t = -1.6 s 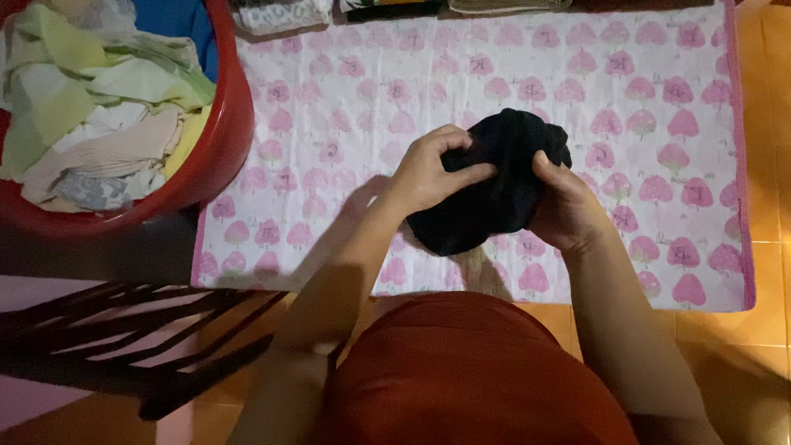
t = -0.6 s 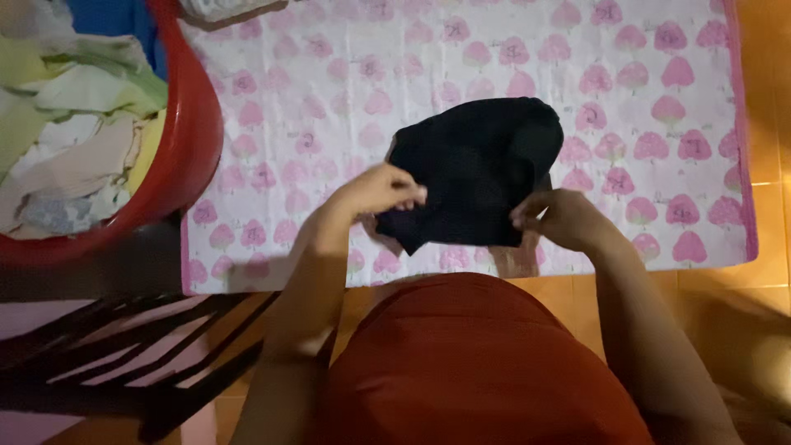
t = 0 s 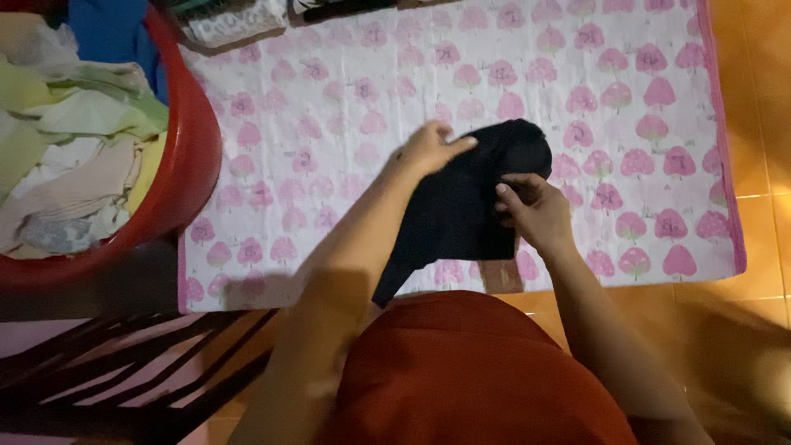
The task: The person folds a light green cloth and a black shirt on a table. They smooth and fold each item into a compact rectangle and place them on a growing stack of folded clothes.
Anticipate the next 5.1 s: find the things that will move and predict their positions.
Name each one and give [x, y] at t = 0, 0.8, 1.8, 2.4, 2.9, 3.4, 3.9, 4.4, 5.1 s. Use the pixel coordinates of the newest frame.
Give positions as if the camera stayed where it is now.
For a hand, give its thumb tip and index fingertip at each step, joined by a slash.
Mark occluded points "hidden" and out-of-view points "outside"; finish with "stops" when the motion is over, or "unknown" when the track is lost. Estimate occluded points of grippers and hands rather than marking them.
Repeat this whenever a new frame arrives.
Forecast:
black shirt: [463, 204] [440, 197] [442, 225] [435, 232] [445, 230] [448, 213] [436, 194] [446, 225] [470, 198]
left hand: [473, 144]/[451, 134] [365, 182]/[346, 171] [444, 180]/[457, 150] [443, 153]/[453, 174] [443, 154]/[440, 144] [416, 139]/[420, 133] [334, 100]/[339, 100] [468, 167]/[481, 153] [401, 184]/[406, 174]
right hand: [500, 187]/[505, 179] [564, 146]/[581, 124] [520, 183]/[537, 122] [483, 202]/[487, 149] [524, 168]/[494, 131] [513, 196]/[537, 118] [547, 193]/[556, 145] [490, 182]/[493, 162] [567, 129]/[550, 131]

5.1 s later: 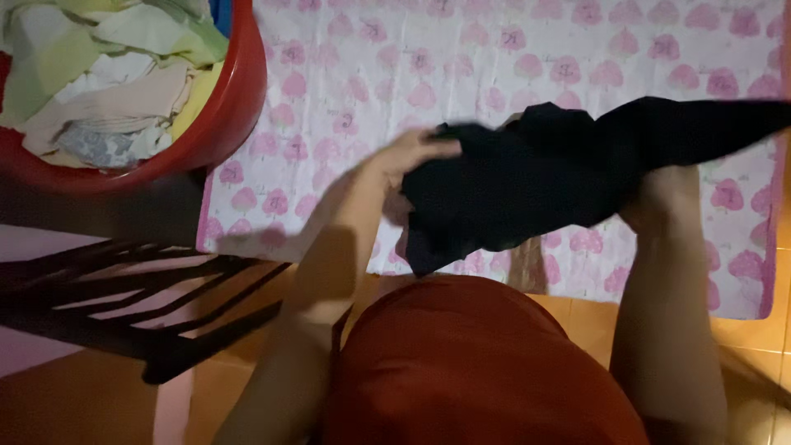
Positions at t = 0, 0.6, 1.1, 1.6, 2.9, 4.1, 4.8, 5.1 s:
black shirt: [525, 177] [515, 175] [518, 177] [546, 184] [499, 70] [476, 108] [504, 89] [519, 39]
left hand: [458, 150]/[460, 144] [376, 105]/[354, 108] [449, 156]/[456, 104] [496, 154]/[495, 137] [383, 89]/[378, 80] [281, 159]/[280, 162] [357, 137]/[360, 121] [380, 34]/[375, 13]
right hand: [648, 119]/[627, 120] [668, 168]/[692, 151] [587, 217]/[636, 157] [652, 179]/[641, 173] [587, 72]/[584, 46] [659, 197]/[661, 196] [634, 187]/[623, 173] [678, 65]/[674, 42]

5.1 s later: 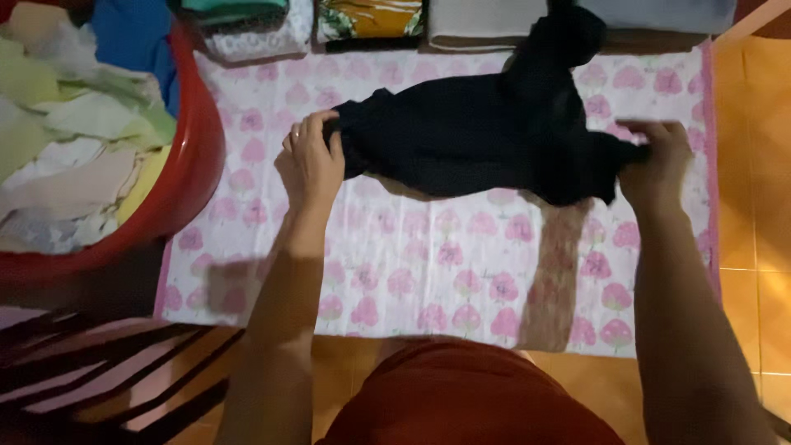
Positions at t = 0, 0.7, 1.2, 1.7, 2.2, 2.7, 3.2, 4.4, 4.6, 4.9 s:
black shirt: [476, 133] [483, 127] [504, 210] [492, 244] [493, 220] [481, 167] [490, 155] [473, 180] [469, 181] [463, 181]
left hand: [341, 136]/[334, 118] [371, 146]/[363, 116] [361, 193]/[362, 177] [356, 204]/[357, 195] [327, 137]/[336, 140] [366, 52]/[373, 62] [387, 118]/[391, 110] [353, 251]/[345, 228] [301, 232]/[306, 229] [318, 228]/[319, 199]
right hand: [630, 148]/[623, 130] [588, 139]/[561, 94] [665, 218]/[659, 210] [646, 228]/[636, 220] [662, 177]/[652, 175] [624, 95]/[633, 85] [581, 155]/[598, 124] [503, 281]/[514, 239] [503, 282]/[515, 239] [520, 272]/[529, 244]

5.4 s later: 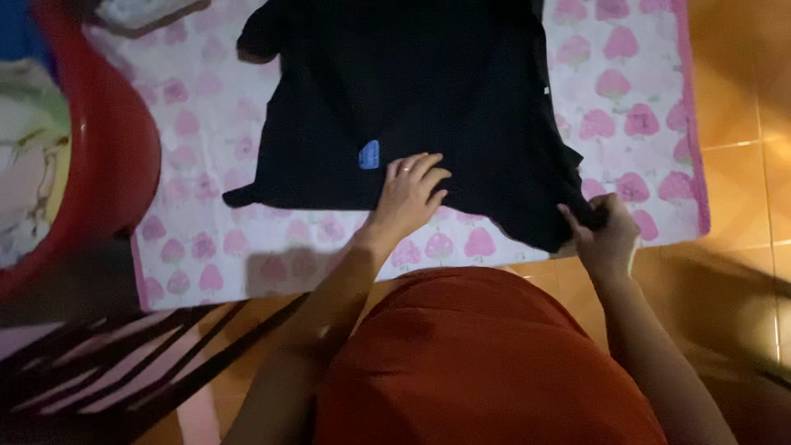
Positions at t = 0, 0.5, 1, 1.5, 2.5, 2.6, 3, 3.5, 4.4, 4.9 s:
black shirt: [414, 93] [426, 94] [427, 82] [442, 75] [434, 72] [431, 71] [448, 63] [457, 57] [435, 72] [461, 84]
left hand: [445, 193]/[447, 173] [491, 148]/[486, 144] [592, 151]/[585, 142] [545, 124]/[548, 112] [615, 114]/[611, 106] [607, 118]/[601, 109] [649, 107]/[642, 98] [658, 91]/[660, 78] [512, 108]/[514, 67] [526, 241]/[548, 224]
right hand: [563, 210]/[593, 206] [585, 255]/[600, 256] [588, 198]/[614, 191] [581, 210]/[594, 205] [591, 174]/[593, 187] [587, 178]/[587, 195] [607, 169]/[600, 187] [609, 148]/[625, 158] [580, 148]/[637, 108] [590, 233]/[601, 213]

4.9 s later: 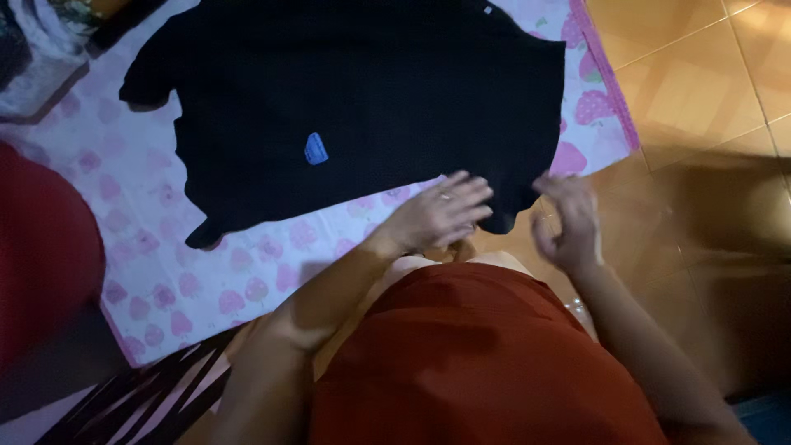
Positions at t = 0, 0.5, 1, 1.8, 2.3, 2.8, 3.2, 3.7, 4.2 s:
black shirt: [358, 89] [365, 89] [368, 91] [372, 86] [367, 86] [363, 81] [368, 77] [371, 66] [374, 75]
left hand: [473, 228]/[488, 207] [517, 204]/[509, 193] [514, 191]/[513, 190] [523, 211]/[524, 191] [484, 206]/[495, 192] [474, 204]/[479, 194] [476, 216]/[485, 208] [532, 67]/[531, 65] [567, 31]/[565, 21]
right hand: [533, 206]/[537, 183] [519, 208]/[524, 201] [522, 208]/[527, 197] [535, 207]/[535, 197] [569, 203]/[559, 198] [548, 201]/[540, 200] [548, 220]/[542, 209] [574, 110]/[586, 110] [573, 105]/[588, 113]

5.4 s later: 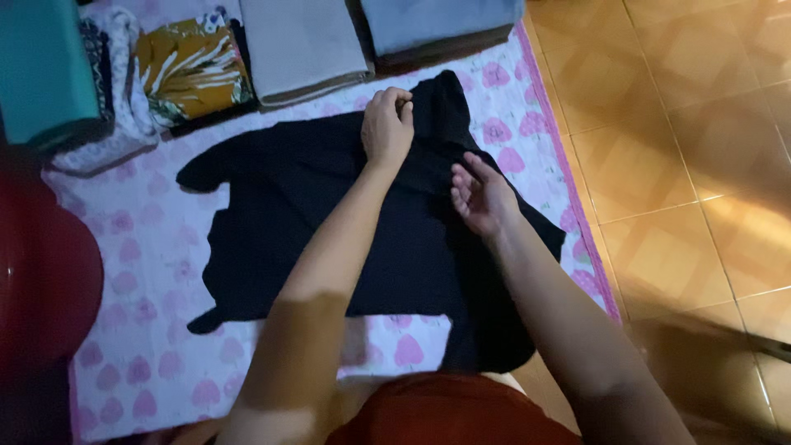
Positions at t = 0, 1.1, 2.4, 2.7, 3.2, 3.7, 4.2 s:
black shirt: [377, 225] [367, 231] [371, 213] [366, 208] [375, 202] [384, 204] [359, 225]
left hand: [409, 105]/[406, 99] [412, 121]/[408, 117] [506, 78]/[510, 59] [520, 111]/[530, 96] [542, 86]/[543, 81] [500, 159]/[517, 140] [447, 282]/[434, 240]
right hand: [477, 157]/[466, 156] [492, 156]/[497, 164] [536, 160]/[542, 155] [558, 237]/[579, 236] [550, 280]/[566, 291] [558, 273]/[579, 257] [449, 288]/[453, 247]

